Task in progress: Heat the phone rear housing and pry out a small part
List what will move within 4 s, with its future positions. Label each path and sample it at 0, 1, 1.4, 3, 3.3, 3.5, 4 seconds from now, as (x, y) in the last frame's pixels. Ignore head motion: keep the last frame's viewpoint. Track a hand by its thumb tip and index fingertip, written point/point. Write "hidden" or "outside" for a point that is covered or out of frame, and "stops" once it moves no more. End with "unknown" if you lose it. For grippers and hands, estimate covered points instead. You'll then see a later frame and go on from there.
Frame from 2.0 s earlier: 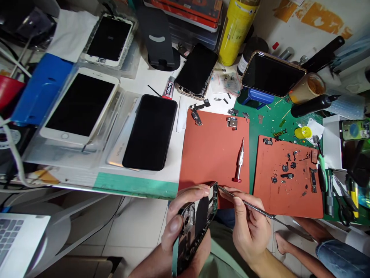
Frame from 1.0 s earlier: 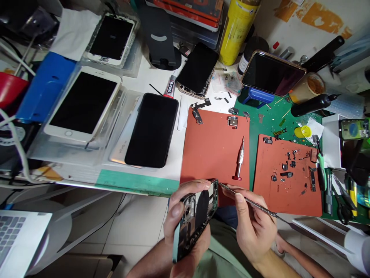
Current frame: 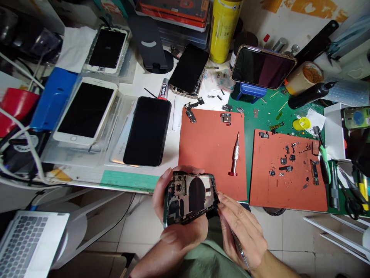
green phone rear housing: (190, 198) (191, 192) (191, 193) (191, 220) (190, 218) stops
thin metal pry tool: (238, 247) (239, 245) (240, 248) (228, 209) (219, 202) (219, 201) (222, 198)
left hand: (159, 250)/(168, 174) (152, 250)/(173, 164) (158, 245)/(174, 166) (167, 234)/(186, 196) unknown
right hand: (227, 215)/(218, 208) (232, 223)/(217, 212) (234, 227)/(219, 215) (230, 217)/(228, 235) (221, 203)/(224, 227) (219, 201)/(223, 225) (231, 205)/(223, 216)

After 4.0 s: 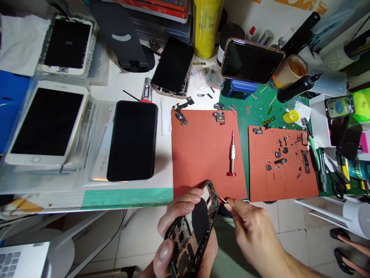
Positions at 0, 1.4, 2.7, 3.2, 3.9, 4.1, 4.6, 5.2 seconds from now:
green phone rear housing: (193, 230) (197, 236) (197, 234) (197, 236) (198, 235) (203, 238) stops
left hand: (171, 236)/(191, 210) (163, 247)/(191, 214) (160, 249)/(191, 214) (159, 253)/(193, 214) (169, 241)/(193, 208) (175, 240)/(192, 208) (167, 247)/(195, 210) (170, 247)/(195, 212)
right hand: (233, 207)/(227, 219) (228, 209)/(229, 227) (223, 202)/(238, 229) (241, 218)/(225, 219) (232, 218)/(225, 202) (232, 217)/(225, 201) (233, 209)/(226, 213) (225, 206)/(229, 231)

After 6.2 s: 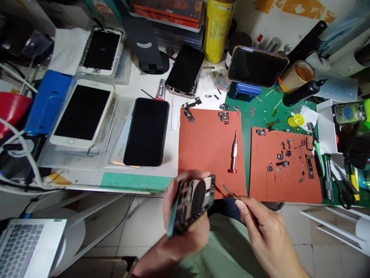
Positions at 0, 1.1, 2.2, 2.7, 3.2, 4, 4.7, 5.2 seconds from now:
green phone rear housing: (192, 202) (224, 163) hidden hidden (149, 201) (199, 211) (203, 213) (203, 207)
thin metal pry tool: (236, 198) (221, 181) (222, 180) (228, 183) (206, 205) (250, 258) outside (258, 273)
left hand: (145, 244)/(176, 174) (223, 143)/(249, 145) unknown
right hand: (242, 205)/(235, 208) (234, 181)/(227, 176) (234, 176)/(231, 177) (238, 182)/(239, 184) (225, 188)/(208, 185) (235, 225)/(228, 227) (246, 231)/(236, 234) (242, 226)/(235, 229)

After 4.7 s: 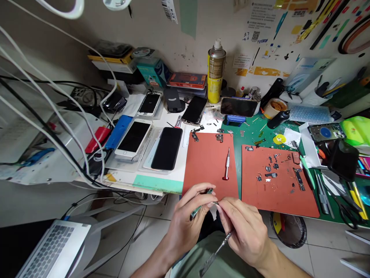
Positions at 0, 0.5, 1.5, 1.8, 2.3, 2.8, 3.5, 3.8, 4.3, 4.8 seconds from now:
green phone rear housing: (199, 205) (200, 202) (206, 183) (202, 181) stops
thin metal pry tool: (222, 245) (229, 236) (229, 225) (226, 227) (250, 220) (265, 222) (263, 225) (262, 225) (263, 228) (264, 227)
tiny dark phone part: hidden hidden (227, 192) (226, 194) (229, 201) (232, 197) stops
left hand: (210, 200)/(219, 203) (210, 198)/(218, 199) (207, 171)/(211, 169) (224, 194)/(228, 194) (223, 199)/(227, 201) (230, 199)/(233, 200) (230, 199)/(235, 200) (231, 197)/(235, 200) (234, 195)/(236, 198) (234, 197)/(235, 197)
right hand: (224, 210)/(215, 206) (223, 207)/(215, 205) (236, 202)/(229, 195) (232, 204)/(225, 197) (254, 222)/(245, 206) (262, 221)/(249, 215) (252, 218)/(244, 214) (252, 218)/(243, 215) (251, 222)/(244, 218) (254, 221)/(247, 216)

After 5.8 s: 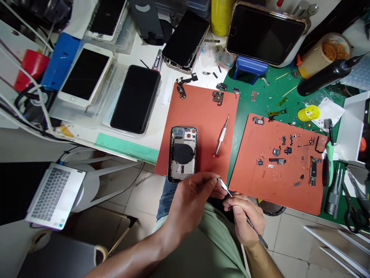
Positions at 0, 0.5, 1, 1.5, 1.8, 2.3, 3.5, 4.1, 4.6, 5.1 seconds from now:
thin metal pry tool: (244, 214) (251, 233) (254, 236) (245, 224) (245, 220) (243, 215) (252, 227) (229, 200) (249, 213) (245, 234)
tiny dark phone part: (219, 178) (226, 192) (221, 188) (217, 186) (217, 185) (216, 184) hidden (218, 210) (214, 196) (214, 188)
left hand: (221, 178)/(223, 182) (228, 192)/(229, 196) (230, 199)/(230, 198) (217, 185)/(218, 190) (216, 185)/(219, 190) (216, 185)/(220, 192) (215, 188)/(215, 198) (215, 208)/(215, 217) (212, 194)/(213, 207) (213, 187)/(215, 193)
right hand: (235, 206)/(226, 204) (242, 225)/(232, 220) (251, 236)/(242, 229) (237, 214)/(231, 208) (236, 210)/(230, 205) (236, 207)/(229, 203) (281, 231)/(243, 230) (221, 207)/(222, 219) (245, 208)/(231, 206) (241, 234)/(235, 224)

